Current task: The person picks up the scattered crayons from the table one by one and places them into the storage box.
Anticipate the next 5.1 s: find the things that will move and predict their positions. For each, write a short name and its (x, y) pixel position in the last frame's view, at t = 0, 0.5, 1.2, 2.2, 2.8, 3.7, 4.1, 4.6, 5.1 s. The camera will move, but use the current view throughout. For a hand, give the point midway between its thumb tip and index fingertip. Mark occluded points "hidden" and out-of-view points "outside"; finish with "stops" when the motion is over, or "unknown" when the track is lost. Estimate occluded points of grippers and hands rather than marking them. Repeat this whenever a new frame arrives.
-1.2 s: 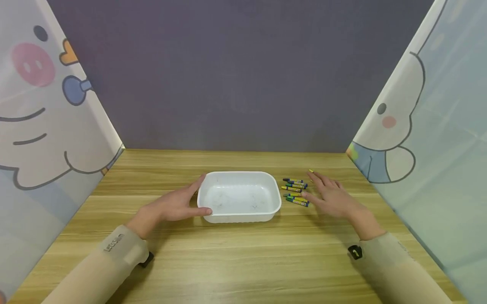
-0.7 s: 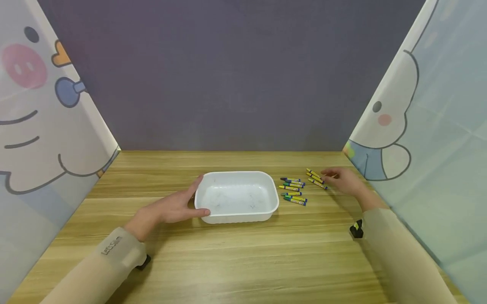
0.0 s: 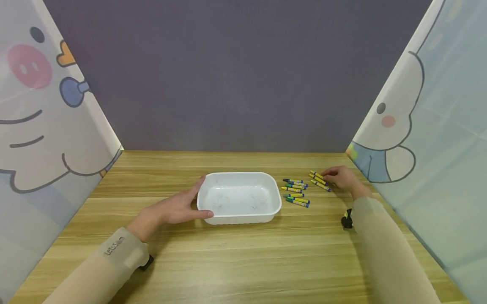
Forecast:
yellow crayon: (317, 175) (319, 174) (284, 166) (232, 178) (220, 187) (220, 194) stops
right hand: (326, 177) (326, 176) (290, 169) (235, 180) (221, 189) (221, 196) (220, 195) (221, 195) (219, 189)

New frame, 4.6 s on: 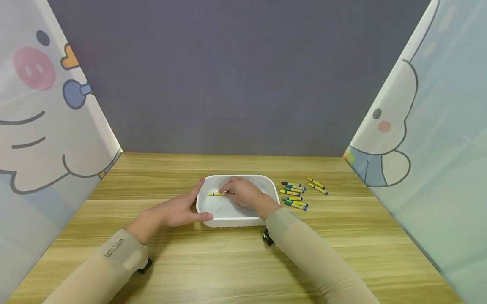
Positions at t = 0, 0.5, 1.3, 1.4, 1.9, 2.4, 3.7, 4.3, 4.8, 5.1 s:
golden yellow crayon: (317, 183) (317, 183) (317, 183) (317, 183) (317, 183) (318, 184) (259, 177) (236, 189) (223, 191) (216, 195)
right hand: (220, 197) (218, 192) (294, 170) (303, 171) (323, 183) (325, 186) (264, 179) (239, 192) (225, 194) (217, 196)

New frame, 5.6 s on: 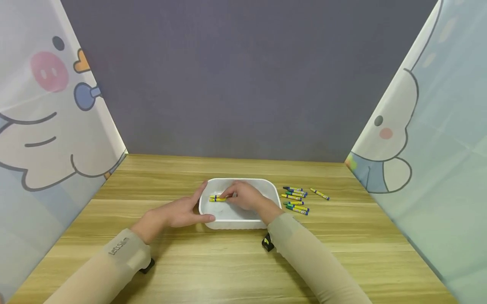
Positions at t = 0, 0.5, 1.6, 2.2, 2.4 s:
right hand: (221, 203) (221, 203) (220, 196) (249, 181) (268, 180)

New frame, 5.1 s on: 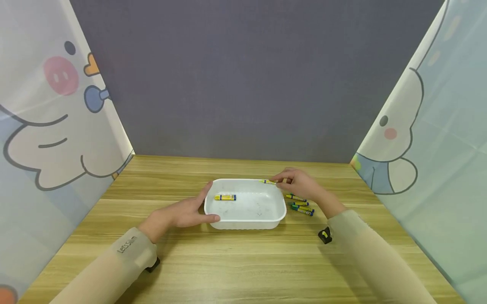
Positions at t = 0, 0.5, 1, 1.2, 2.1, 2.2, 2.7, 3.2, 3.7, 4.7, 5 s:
yellow crayon: (272, 182) (236, 190) (224, 200) stops
teal green crayon: hidden (301, 194) (301, 194) (301, 194) (301, 194) (301, 194) (301, 194) (301, 194) (300, 194) (310, 198) (309, 199)
right hand: (274, 185) (237, 193) (225, 202) (225, 203) (225, 203) (225, 201) (245, 189) (299, 191) (309, 198) (320, 202) (317, 203)

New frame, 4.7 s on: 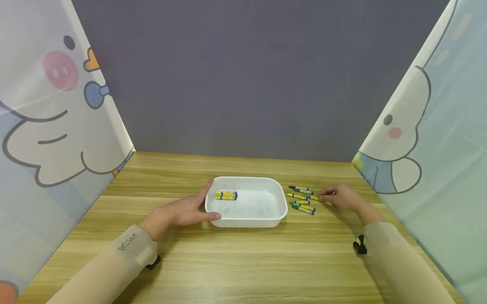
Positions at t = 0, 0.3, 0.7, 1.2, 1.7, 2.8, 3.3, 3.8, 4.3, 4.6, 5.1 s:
teal green crayon: (312, 198) (311, 198) (306, 190) (279, 182) (242, 195) (224, 200) stops
right hand: (322, 201) (319, 202) (315, 194) (284, 185) (243, 198) (224, 204) (224, 204) (224, 203) (234, 190) (270, 178) (306, 192)

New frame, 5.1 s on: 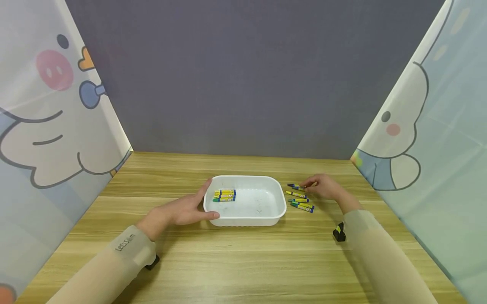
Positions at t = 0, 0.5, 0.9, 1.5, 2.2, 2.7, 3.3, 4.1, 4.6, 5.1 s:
dark blue crayon: (301, 189) (303, 190) (303, 187) (283, 179) (238, 189) (222, 200) stops
right hand: (305, 190) (309, 194) (310, 191) (288, 182) (241, 192) (226, 200) (224, 206) (228, 196) (277, 178) (301, 186)

